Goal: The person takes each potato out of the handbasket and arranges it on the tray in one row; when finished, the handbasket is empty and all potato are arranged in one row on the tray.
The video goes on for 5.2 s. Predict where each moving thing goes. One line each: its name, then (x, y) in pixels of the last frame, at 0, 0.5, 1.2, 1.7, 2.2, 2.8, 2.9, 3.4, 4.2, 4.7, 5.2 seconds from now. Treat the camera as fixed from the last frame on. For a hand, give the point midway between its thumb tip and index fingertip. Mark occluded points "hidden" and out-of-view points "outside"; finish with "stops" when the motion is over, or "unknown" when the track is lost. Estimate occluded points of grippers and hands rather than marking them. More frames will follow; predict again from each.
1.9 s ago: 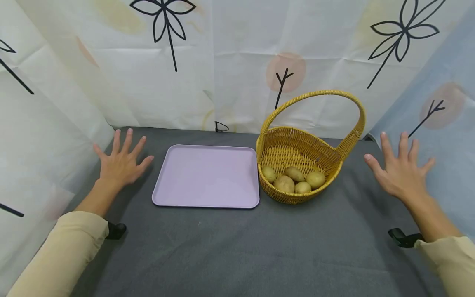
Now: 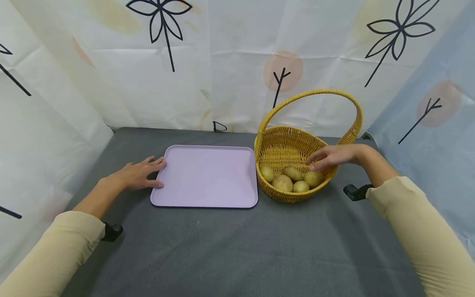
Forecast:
yellow oval potato: (314, 178) (314, 178) (312, 177) (311, 176) (311, 173) (295, 171) (292, 170) (259, 174) (203, 186) (179, 190) (171, 193)
right hand: (308, 166) (308, 171) (309, 175) (308, 178) (308, 177) (293, 173) (289, 172) (258, 178) (200, 190) (175, 192) (166, 193)

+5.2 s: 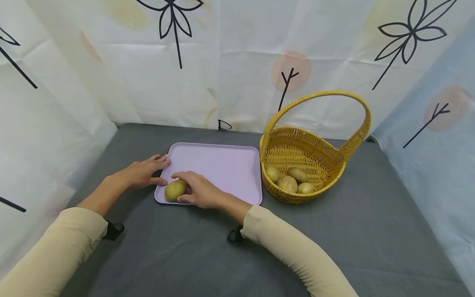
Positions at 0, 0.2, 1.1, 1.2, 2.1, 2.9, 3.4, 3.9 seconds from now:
right hand: (171, 190) (174, 190) (197, 204) (204, 205) (279, 179) (298, 169) (297, 171) (295, 172)

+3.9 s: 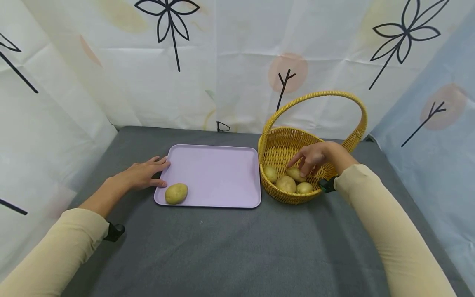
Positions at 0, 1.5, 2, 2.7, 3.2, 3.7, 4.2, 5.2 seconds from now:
brownish oblong potato: (296, 174) (292, 171) (271, 177) (221, 192) (205, 196) (196, 196) stops
right hand: (294, 172) (289, 171) (267, 180) (216, 194) (199, 198) (194, 195) (192, 196) (266, 171)

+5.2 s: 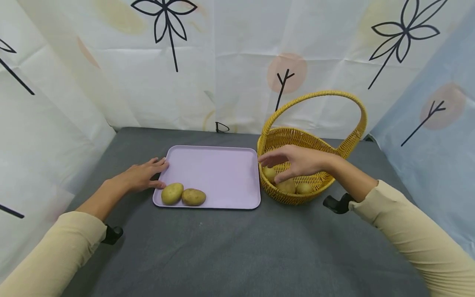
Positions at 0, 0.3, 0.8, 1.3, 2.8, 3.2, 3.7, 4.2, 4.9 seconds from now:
small round yellow potato: (304, 189) (304, 189) (304, 189) (303, 188) (301, 177) (285, 173) (239, 185) (215, 197) (213, 197)
right hand: (265, 172) (283, 166) (300, 180) (301, 185) (300, 180) (283, 176) (236, 187) (212, 198) (211, 198)

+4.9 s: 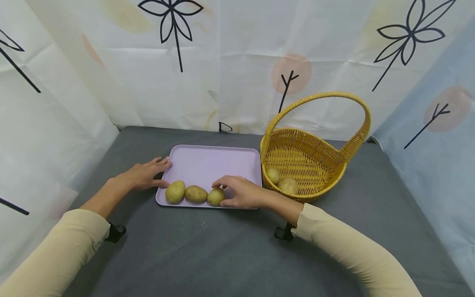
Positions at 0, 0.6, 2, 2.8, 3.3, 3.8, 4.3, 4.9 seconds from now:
large tan potato: (288, 186) (288, 186) (288, 186) (288, 186) (287, 186) (288, 185) (292, 183) (288, 173)
right hand: (215, 197) (245, 202) (288, 179) (288, 183) (288, 185) (288, 185) (291, 181) (288, 171)

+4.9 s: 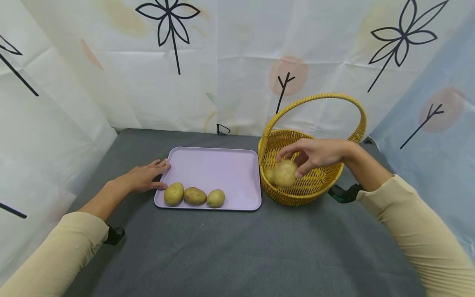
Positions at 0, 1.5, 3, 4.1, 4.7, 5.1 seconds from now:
large tan potato: (285, 173) (236, 198) stops
right hand: (285, 171) (236, 196) (265, 172) (271, 172) (268, 175) (269, 176)

